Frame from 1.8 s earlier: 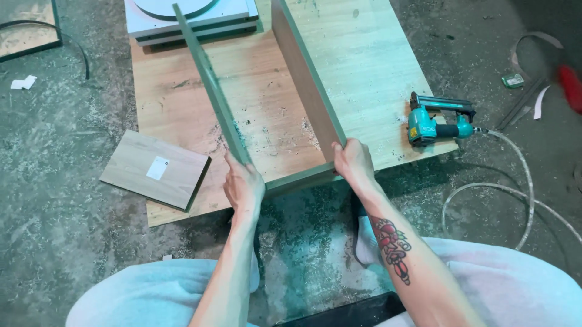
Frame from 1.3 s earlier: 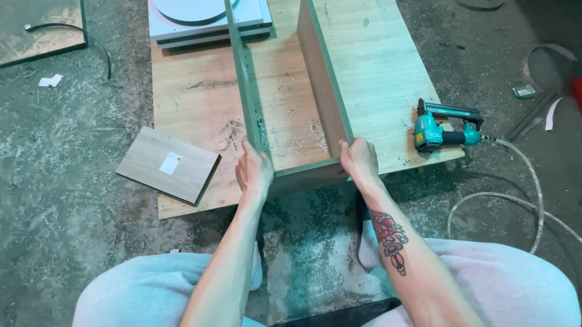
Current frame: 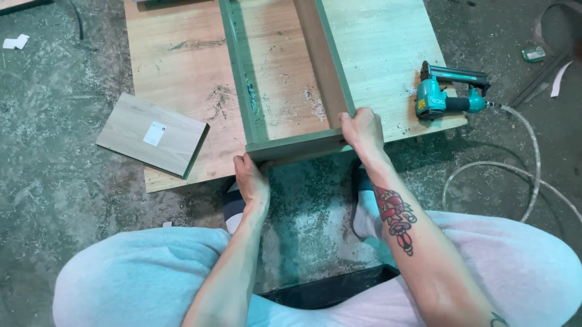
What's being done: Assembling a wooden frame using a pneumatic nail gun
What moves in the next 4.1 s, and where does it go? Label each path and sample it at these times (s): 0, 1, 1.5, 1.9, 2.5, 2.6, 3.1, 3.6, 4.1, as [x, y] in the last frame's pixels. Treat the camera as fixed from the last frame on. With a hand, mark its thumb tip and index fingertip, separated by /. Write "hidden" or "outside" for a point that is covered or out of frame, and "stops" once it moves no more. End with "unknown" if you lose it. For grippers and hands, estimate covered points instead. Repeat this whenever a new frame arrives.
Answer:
long wooden side board: [326, 53] [324, 52] [318, 49] [330, 49] [330, 47] stops
short wooden end board: [298, 147] [305, 151] [307, 146] [302, 147] [296, 147] [298, 146] [286, 148] [279, 143] [280, 140]
left hand: [270, 164]/[254, 159] [363, 77]/[318, 52] [345, 83]/[317, 68] [350, 81]/[325, 66] [348, 78]/[326, 60] [356, 78]/[330, 49] [342, 139]/[345, 114] [334, 138]/[337, 121] [333, 135]/[334, 124]
right hand: [344, 116]/[347, 126] [348, 125]/[350, 125] [343, 119]/[355, 123] [338, 120]/[352, 125] [337, 123]/[351, 125] [338, 121]/[352, 123] [319, 153]/[347, 137] [323, 147]/[342, 130] [326, 142]/[338, 128]

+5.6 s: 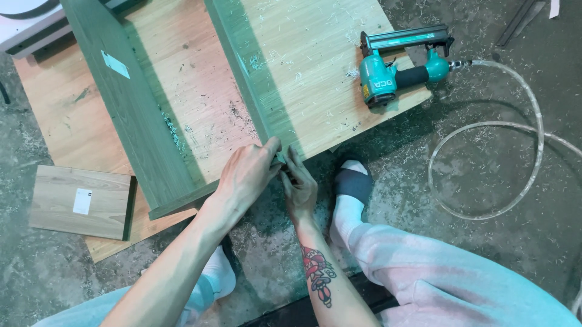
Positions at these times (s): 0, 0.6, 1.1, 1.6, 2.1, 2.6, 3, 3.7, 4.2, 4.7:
teal pneumatic nail gun: [404, 68] [404, 68] [404, 68] [404, 68] [404, 68] [404, 68] [404, 68] [404, 68] [404, 68] [416, 53]
long wooden side board: [240, 65] [241, 68] [238, 70] [240, 68] [241, 67] [236, 66] [234, 68] [233, 68] [225, 69] [224, 53]
short wooden end board: [215, 191] [217, 194] [228, 192] [234, 190] [236, 190] [227, 190] [226, 192] [225, 194] [224, 190] [215, 183]
left hand: [271, 168]/[273, 152] [277, 171]/[275, 156] [266, 161]/[277, 152] [272, 155]/[285, 149] [271, 154]/[292, 153] [270, 151]/[286, 154] [268, 150]/[285, 154] [269, 152]/[288, 153] [273, 174]/[260, 120] [275, 173]/[267, 117]
right hand: [282, 169]/[284, 151] [280, 170]/[284, 155] [282, 172]/[285, 156] [286, 173]/[289, 159] [281, 176]/[292, 159] [223, 191]/[291, 157] [223, 187]/[287, 155] [224, 187]/[286, 155] [236, 185]/[291, 153] [434, 87]/[408, 48]

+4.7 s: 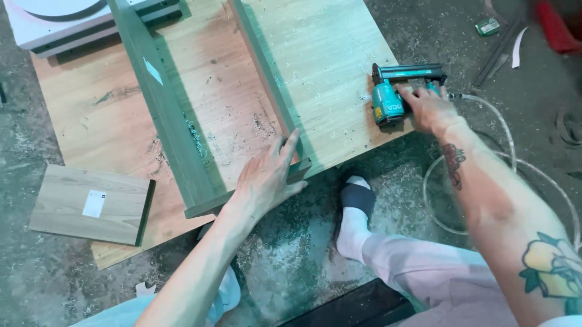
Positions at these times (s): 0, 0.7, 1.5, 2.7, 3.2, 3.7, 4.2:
teal pneumatic nail gun: [407, 92] [414, 178] [403, 161] [364, 175] [362, 178] [359, 179] [392, 206]
long wooden side board: [265, 75] [265, 85] [274, 92] [274, 95] [276, 96] [277, 93] [280, 86]
short wooden end board: [247, 191] [249, 196] [253, 195] [254, 204] [257, 204] [257, 196] [257, 196]
left hand: [299, 184]/[296, 133] [299, 179]/[297, 133] [301, 178]/[306, 139] [293, 185]/[295, 160] [291, 188]/[295, 157] [277, 133]/[286, 137] [306, 157]/[301, 147]
right hand: [421, 120]/[399, 88] [419, 195]/[393, 162] [374, 163]/[400, 184] [352, 155]/[365, 171] [352, 159]/[367, 175] [350, 174]/[365, 185] [376, 222]/[378, 184]

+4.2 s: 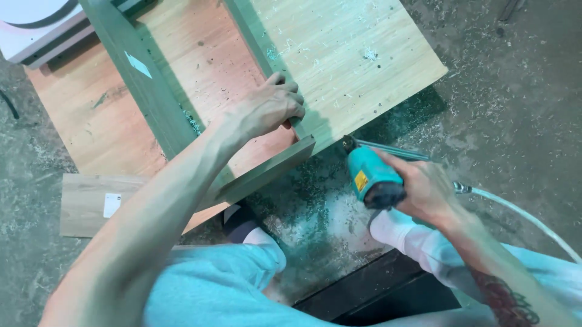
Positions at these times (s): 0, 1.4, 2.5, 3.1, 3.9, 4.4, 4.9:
teal pneumatic nail gun: [393, 174] [359, 184] [360, 177] [362, 177] [358, 180] [367, 104] [370, 83]
long wooden side board: [258, 53] [255, 57] [255, 59] [255, 60] [240, 64] [243, 62] [247, 60]
short wooden end board: [253, 179] [253, 179] [253, 179] [253, 179] [230, 179] [234, 176] [236, 176]
left hand: [299, 128]/[291, 118] [293, 127]/[284, 118] [293, 129]/[287, 120] [283, 123]/[292, 115] [286, 149]/[275, 124] [290, 144]/[279, 127] [293, 154]/[291, 122]
right hand: [378, 192]/[379, 150] [358, 191]/[333, 174] [360, 184]/[332, 169] [359, 184]/[333, 169] [354, 186]/[331, 170] [357, 118]/[344, 93] [296, 157]/[297, 132]

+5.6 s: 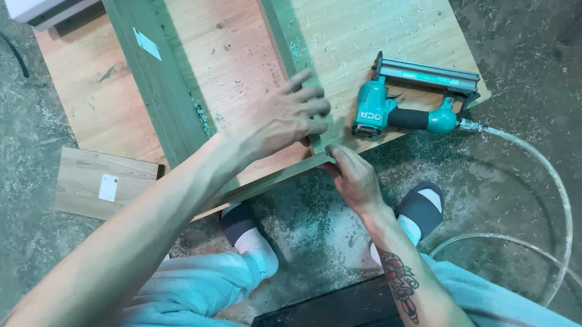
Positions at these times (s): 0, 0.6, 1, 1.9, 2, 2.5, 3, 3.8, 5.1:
long wooden side board: [286, 60] [280, 53] [278, 53] [272, 51] [272, 52] [273, 53] [272, 56] [276, 54] [282, 57]
left hand: [310, 132]/[327, 120] [315, 152]/[312, 138] [315, 152]/[314, 140] [306, 150]/[312, 148] [307, 157]/[314, 148] [309, 179]/[324, 153] [306, 182]/[325, 153] [306, 183]/[320, 154] [311, 185]/[322, 156]
right hand: [320, 162]/[326, 148] [317, 161]/[328, 152] [316, 159]/[326, 154] [317, 159]/[325, 156] [317, 158]/[325, 156] [317, 158]/[324, 154] [316, 159]/[324, 160] [315, 162]/[322, 157] [279, 176]/[319, 153]

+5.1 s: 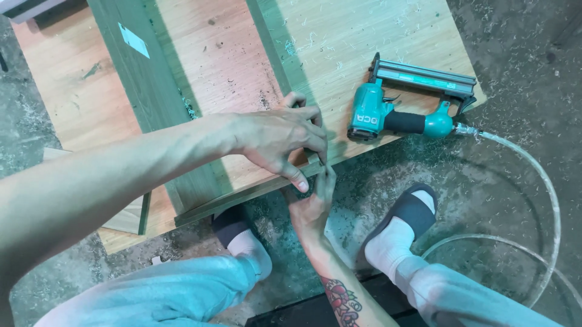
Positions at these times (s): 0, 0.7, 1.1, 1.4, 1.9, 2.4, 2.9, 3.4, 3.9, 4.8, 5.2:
teal pneumatic nail gun: [409, 104] [409, 104] [409, 104] [409, 104] [409, 104] [409, 104] [409, 104] [405, 101] [426, 189] [369, 211] [369, 211]
long wooden side board: [275, 59] [271, 61] [270, 59] [271, 60] [268, 61] [267, 60] [265, 57] [266, 53] [259, 51] stops
short wooden end board: [249, 193] [249, 193] [249, 192] [250, 193] [249, 193] [248, 191] [247, 190] [243, 191] [239, 187] stops
left hand: [306, 196]/[317, 163] [295, 153]/[315, 156] [305, 156]/[308, 157] [306, 156]/[312, 157] [307, 189]/[306, 158] [311, 183]/[310, 156] [306, 179]/[308, 152] [305, 179]/[310, 155] [298, 172]/[306, 150] [300, 174]/[295, 148] [298, 174]/[308, 144]
right hand: [272, 180]/[314, 157] [276, 182]/[318, 158] [282, 183]/[321, 157] [293, 180]/[319, 157] [306, 177]/[320, 160] [303, 172]/[318, 159] [308, 172]/[316, 156] [385, 131]/[386, 88] [417, 196]/[399, 166] [361, 208]/[348, 191] [362, 208]/[348, 190]

